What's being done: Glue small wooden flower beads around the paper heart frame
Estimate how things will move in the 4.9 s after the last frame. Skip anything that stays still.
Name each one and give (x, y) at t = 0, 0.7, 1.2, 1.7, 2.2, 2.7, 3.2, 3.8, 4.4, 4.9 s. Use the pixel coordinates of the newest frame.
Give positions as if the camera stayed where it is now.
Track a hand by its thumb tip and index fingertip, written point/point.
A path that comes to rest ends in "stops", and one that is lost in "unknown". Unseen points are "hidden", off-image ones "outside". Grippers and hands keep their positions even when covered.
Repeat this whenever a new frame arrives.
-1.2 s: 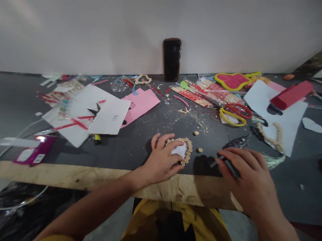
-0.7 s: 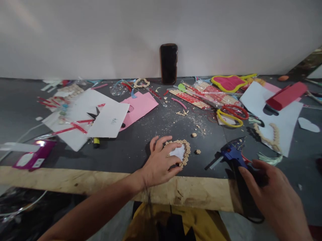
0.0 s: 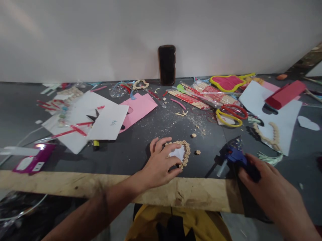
blue hot glue gun: (236, 157) (230, 193) (216, 189) (214, 185) (214, 185) (218, 187) (223, 188) (223, 161) (227, 164) (227, 164)
right hand: (242, 167)/(245, 156) (224, 201)/(219, 189) (213, 202)/(209, 199) (210, 198)/(207, 200) (208, 198)/(207, 201) (214, 198)/(208, 197) (217, 195)/(213, 184) (228, 168)/(229, 150) (189, 164)/(184, 163) (188, 163)/(185, 165)

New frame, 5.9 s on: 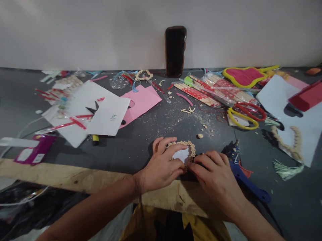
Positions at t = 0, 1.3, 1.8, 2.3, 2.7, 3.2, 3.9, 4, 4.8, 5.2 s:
left hand: (183, 168)/(182, 169) (184, 168)/(180, 168) (181, 166)/(182, 169) (182, 169)/(181, 169) (181, 165)/(180, 169) (182, 169)/(181, 169) (182, 169)/(182, 168) (182, 170)/(183, 168) (164, 147)/(170, 141) (171, 145)/(172, 140)
right hand: (193, 168)/(189, 169) (193, 166)/(190, 169) (192, 167)/(188, 169) (191, 168)/(188, 168) (193, 168)/(189, 169) (193, 168)/(188, 167) (192, 168)/(188, 166) (193, 168)/(188, 165) (198, 205)/(191, 204) (194, 201)/(187, 200)

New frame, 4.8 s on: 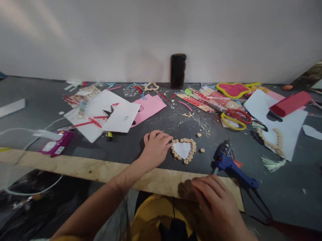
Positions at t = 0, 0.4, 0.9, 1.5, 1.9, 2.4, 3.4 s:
left hand: (168, 143)/(173, 139) (174, 141)/(175, 138) (176, 141)/(176, 143) (179, 142)/(177, 142) (177, 143)/(177, 140) (178, 141)/(178, 141) (171, 141)/(172, 143)
right hand: (198, 186)/(191, 185) (194, 184)/(188, 182) (192, 183)/(187, 181) stops

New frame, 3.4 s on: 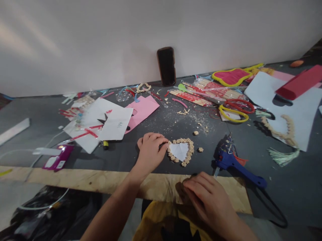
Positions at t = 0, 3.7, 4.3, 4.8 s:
blue hot glue gun: (230, 161) (258, 176) (245, 164) (245, 167)
left hand: (167, 143)/(169, 144) (169, 138)/(176, 135) (172, 142)/(172, 140) (173, 141)/(172, 142)
right hand: (188, 188)/(183, 188) (238, 176)/(235, 173) (226, 166)/(225, 165) (227, 167)/(224, 167)

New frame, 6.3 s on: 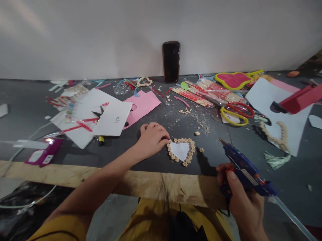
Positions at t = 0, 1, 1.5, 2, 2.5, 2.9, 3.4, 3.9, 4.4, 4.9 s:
blue hot glue gun: (246, 171) (244, 170) (227, 162) (220, 158) (219, 158) (219, 158) (218, 157) (220, 158) (219, 159) (225, 158)
left hand: (168, 139)/(168, 141) (168, 135)/(173, 138) (171, 138)/(175, 140) (168, 137)/(173, 137) (169, 137)/(174, 139) (169, 137)/(174, 140) (168, 137)/(171, 140) (164, 143)/(165, 144) (167, 143)/(168, 144) (165, 138)/(169, 138)
right hand: (227, 170)/(223, 169) (226, 169)/(221, 169) (210, 161)/(206, 161) (204, 163)/(201, 161) (203, 164)/(201, 160) (203, 164)/(201, 162) (202, 163)/(200, 162) (203, 164)/(200, 163) (204, 164)/(200, 162) (209, 162)/(205, 163)

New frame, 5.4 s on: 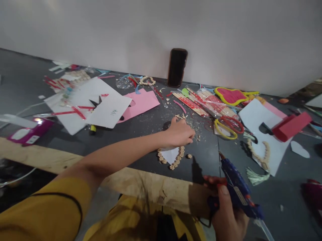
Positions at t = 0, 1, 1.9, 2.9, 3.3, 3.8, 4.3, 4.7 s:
blue hot glue gun: (237, 186) (231, 184) stops
small wooden flower bead: (192, 137) (156, 171) (157, 171) (157, 171) (157, 171) (157, 171) (157, 172) (167, 170)
left hand: (192, 140)/(189, 141) (157, 163)/(159, 162) (158, 152)/(159, 154) (157, 154)/(159, 158) (162, 161)/(167, 161) (159, 159)/(162, 160) (156, 170)/(158, 170) (165, 167)/(167, 169)
right hand: (220, 184)/(214, 182) (215, 181)/(208, 181) stops

